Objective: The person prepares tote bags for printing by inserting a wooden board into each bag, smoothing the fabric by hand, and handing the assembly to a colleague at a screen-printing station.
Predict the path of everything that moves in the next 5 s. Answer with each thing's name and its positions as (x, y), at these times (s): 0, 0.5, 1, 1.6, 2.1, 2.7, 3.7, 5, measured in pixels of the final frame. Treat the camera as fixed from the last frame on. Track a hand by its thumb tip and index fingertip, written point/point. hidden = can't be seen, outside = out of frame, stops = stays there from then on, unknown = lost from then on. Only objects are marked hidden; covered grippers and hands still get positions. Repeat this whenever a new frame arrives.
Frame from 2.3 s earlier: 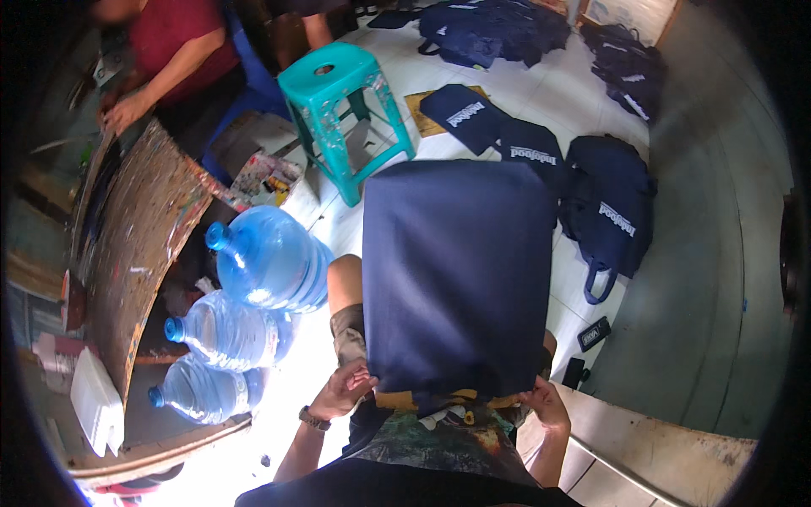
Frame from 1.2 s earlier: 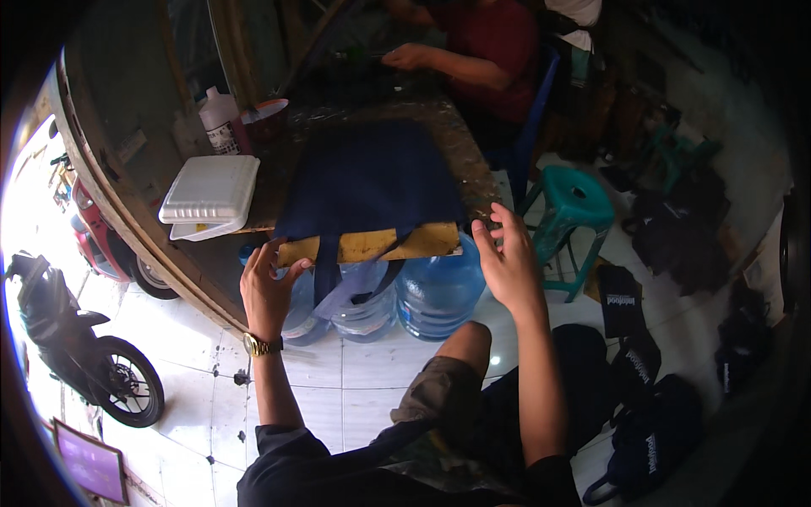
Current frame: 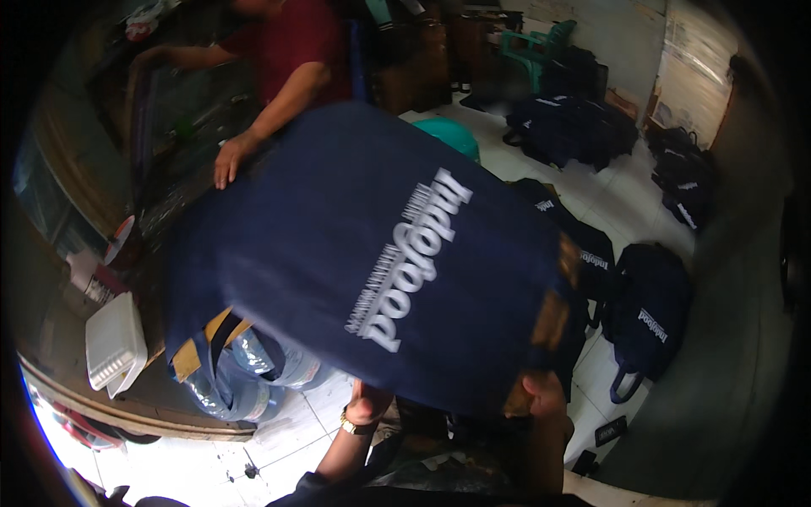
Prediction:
worn wooden board with green mark: (424, 279) (565, 266) (637, 368) (602, 444) (554, 405) (552, 388) (504, 390) (421, 358)
navy tote bag: (387, 260) (475, 168) (450, 159) (450, 159) (450, 159) hidden hidden hidden
navy tote bag: hidden hidden (531, 301) (541, 311) (542, 315) (531, 307) (534, 299) (426, 341)
navy tote bag: (649, 311) (649, 311) (649, 311) (649, 311) (649, 311) (649, 311) (649, 311) (642, 233)
left hand: (359, 400)/(377, 349) (395, 154)/(406, 158) (453, 253)/(445, 241) (520, 346)/(516, 346) (523, 328)/(516, 327) (485, 329)/(480, 332) (473, 322)/(471, 319) (351, 417)/(347, 408)
right hand: (524, 377)/(512, 364) (571, 369)/(576, 359) (608, 479)/(620, 474) outside (559, 469)/(560, 461) (555, 445)/(558, 437) (576, 343)/(572, 347) (615, 206)/(618, 200)

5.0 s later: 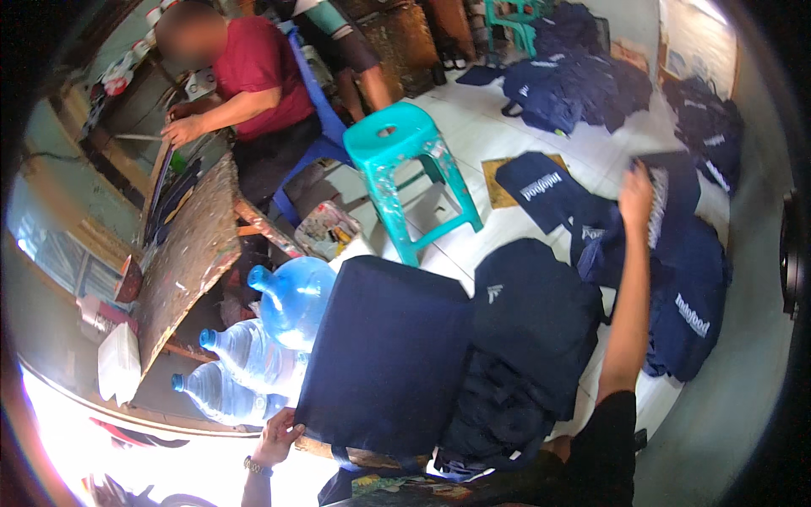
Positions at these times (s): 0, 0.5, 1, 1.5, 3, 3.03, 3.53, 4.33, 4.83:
yellow wooden board: hidden hidden hidden hidden (230, 171) (245, 168) (537, 213) (472, 190) (632, 423)
worn wooden board with green mark: (380, 374) (348, 361) (262, 309) (185, 367) (193, 311) (190, 305) (173, 294) (173, 294) hidden
navy tote bag: (177, 196) (177, 196) hidden hidden (160, 128) (170, 120) (460, 98) (393, 123) (401, 128)
navy tote bag: (387, 355) (344, 341) (252, 277) (164, 348) (174, 291) (172, 286) (160, 279) (160, 279) hidden
navy tote bag: (659, 209) (395, 116) (358, 76) (288, 11) hidden hidden hidden hidden hidden
left hand: (304, 430)/(301, 421) (274, 458)/(261, 444) (221, 409)/(222, 395) (181, 465)/(171, 452) (158, 372)/(159, 366) (156, 364)/(158, 359) (321, 313)/(325, 289) (392, 156)/(368, 147) (451, 256)/(445, 232)
right hand: (623, 173)/(628, 165) (355, 157)/(367, 142) (500, 204)/(470, 190) (223, 182)/(244, 208) (308, 196)/(291, 189) (324, 202)/(306, 193) (589, 344)/(578, 320) (512, 226)/(513, 211) outside

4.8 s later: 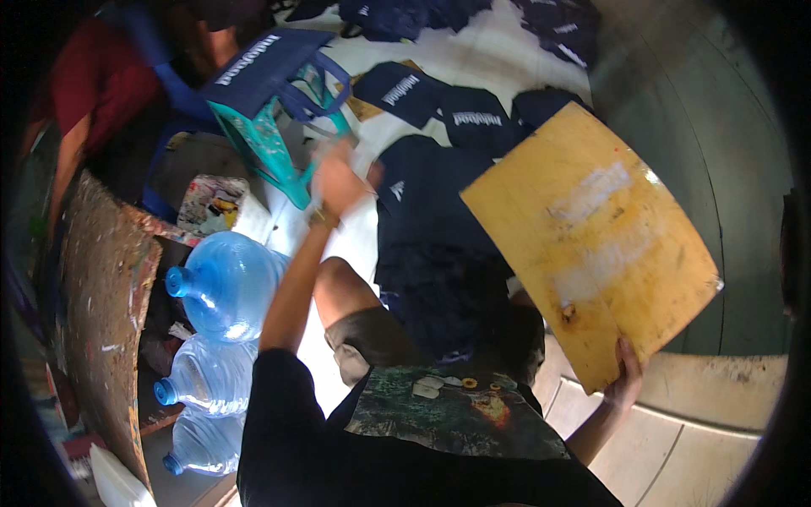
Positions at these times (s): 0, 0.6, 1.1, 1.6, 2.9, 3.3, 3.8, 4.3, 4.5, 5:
yellow wooden board: (593, 241) (608, 335) (539, 346) (487, 304) (455, 308) (456, 294) (313, 234) (136, 370) (130, 372) (124, 387)
navy tote bag: (431, 196) (445, 197) (457, 190) (448, 197) (452, 195) (454, 227) (285, 190) (104, 358) (99, 363) (94, 373)
left hand: (366, 162)/(352, 142) (421, 247)/(432, 238) (445, 198)/(444, 221) (402, 233)/(391, 228) (398, 238)/(397, 238) (378, 327)/(377, 311) (285, 386)/(283, 369) (148, 471)/(136, 449) (194, 442)/(153, 430) (194, 457)/(177, 456)
right hand: (627, 342)/(630, 324) (642, 420)/(654, 395) (616, 416)/(618, 401) (538, 343)/(528, 334) (507, 215)/(502, 219) (533, 302)/(526, 302) (490, 265)/(469, 245) (133, 279)/(139, 236) (122, 287)/(129, 231) (86, 365)/(92, 337)

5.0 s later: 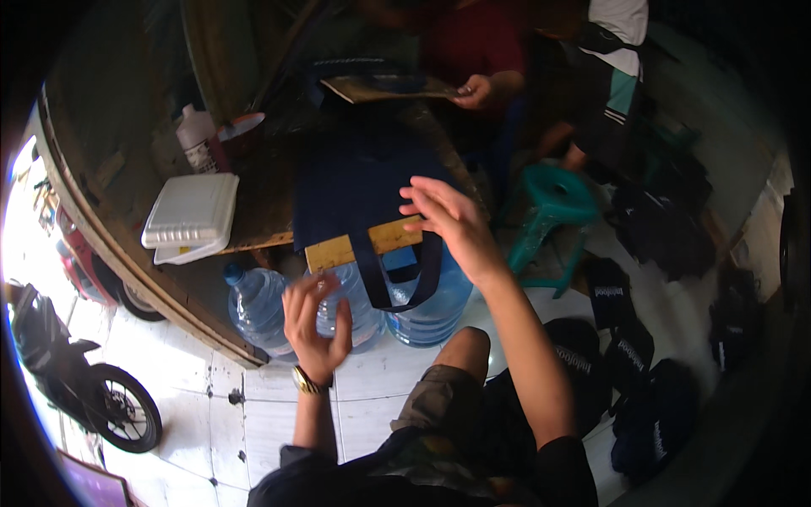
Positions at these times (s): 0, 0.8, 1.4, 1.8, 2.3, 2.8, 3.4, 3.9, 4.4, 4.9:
worn wooden board with green mark: (387, 89) (502, 182) (630, 313) (637, 391) (634, 502) (576, 488) (551, 445) (592, 482) (619, 494) (633, 484)
navy tote bag: (367, 74) (454, 97) (624, 226) (530, 165) (565, 204) stops
navy tote bag: (570, 361) (570, 361) (570, 361) (570, 361) (570, 361) (590, 371) (577, 373) (574, 310) (576, 379) (572, 383)
left hand: (340, 302)/(336, 286) (461, 283)/(406, 228) (568, 229)/(566, 225) (501, 164)/(487, 168) (543, 440)/(559, 432) (579, 373)/(572, 375) (531, 383)/(514, 373) (583, 332)/(588, 325) (552, 407)/(571, 381) (511, 422)/(525, 427)
right hand: (423, 187)/(411, 183) (526, 304)/(514, 289) (592, 388)/(591, 375) (583, 482)/(586, 471) outside outside outside/(534, 504) outside outside outside

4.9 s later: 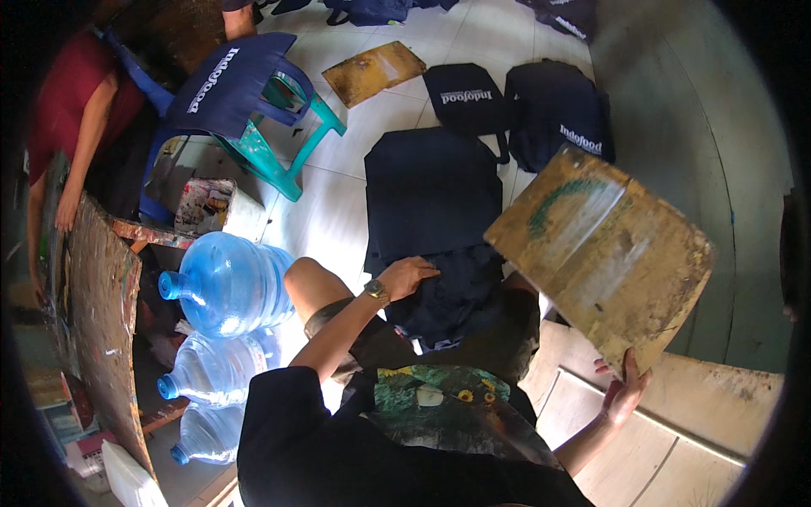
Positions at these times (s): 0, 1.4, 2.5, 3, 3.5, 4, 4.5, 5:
yellow wooden board: (127, 299) (127, 299) (127, 299) (127, 299) (127, 299) (127, 299) (113, 347) hidden
worn wooden board with green mark: (599, 257) (491, 290) (438, 294) (428, 299) (456, 273) (414, 207) (308, 151) (125, 305)
navy tote bag: (88, 305) (88, 305) (88, 305) (88, 305) (88, 305) (88, 305) (67, 351) hidden
navy tote bag: (431, 190) (428, 188) (422, 183) (408, 187) (459, 248) (412, 188) (286, 109) (101, 298)
left hand: (420, 279)/(437, 268) (391, 247)/(381, 249) (365, 228)/(366, 225) (354, 243)/(355, 248) (392, 358)/(396, 345) (287, 387)/(274, 355) (167, 440)/(148, 418) unknown
right hand: (633, 351)/(633, 341) (540, 344)/(530, 337) (503, 206)/(500, 212) (480, 210)/(467, 216) (520, 351)/(515, 344) (512, 253)/(500, 244) (478, 98)/(472, 86) (131, 191)/(133, 185)

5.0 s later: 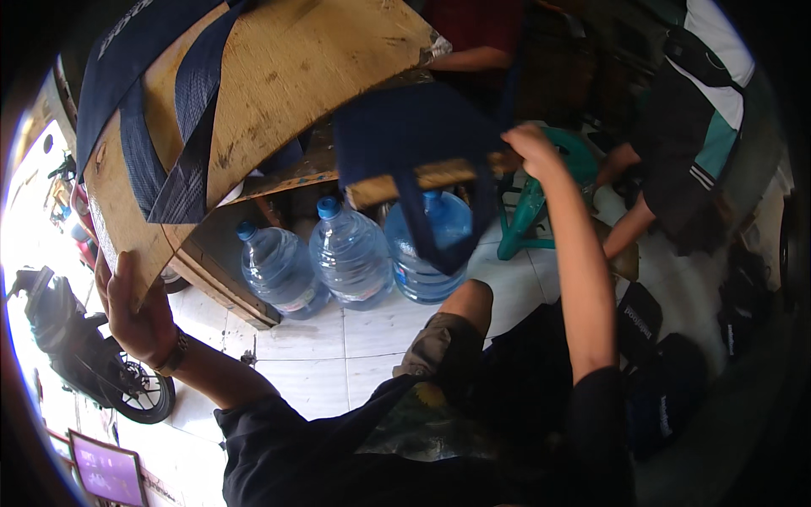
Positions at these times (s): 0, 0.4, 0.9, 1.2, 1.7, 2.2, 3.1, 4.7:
yellow wooden board: (241, 101) (397, 131) (641, 294) (600, 359) (612, 362) (639, 463) (545, 429) (563, 409)
worn wooden board with green mark: (421, 152) (411, 152) (397, 151) (397, 151) (397, 151) hidden hidden hidden
navy tote bag: (139, 44) (280, 21) (646, 207) (606, 284) (580, 179) (571, 176) stops
navy tote bag: (418, 127) (407, 127) (392, 128) (392, 128) (392, 128) hidden hidden hidden
navy tote bag: hidden hidden hidden hidden hidden (588, 330) (592, 333) (572, 327)
left hand: (120, 274)/(109, 244) (266, 271)/(259, 218) (565, 380)/(580, 362) (546, 266)/(561, 274) (535, 146)/(534, 151) (553, 322)/(559, 302) (575, 360)/(568, 368) (531, 341)/(526, 339)
right hand: (504, 133)/(503, 132) (480, 172)/(497, 146) (595, 389)/(604, 374) (561, 428)/(571, 421) (563, 444)/(572, 438) outside outside/(533, 504) (529, 452)/(527, 449)

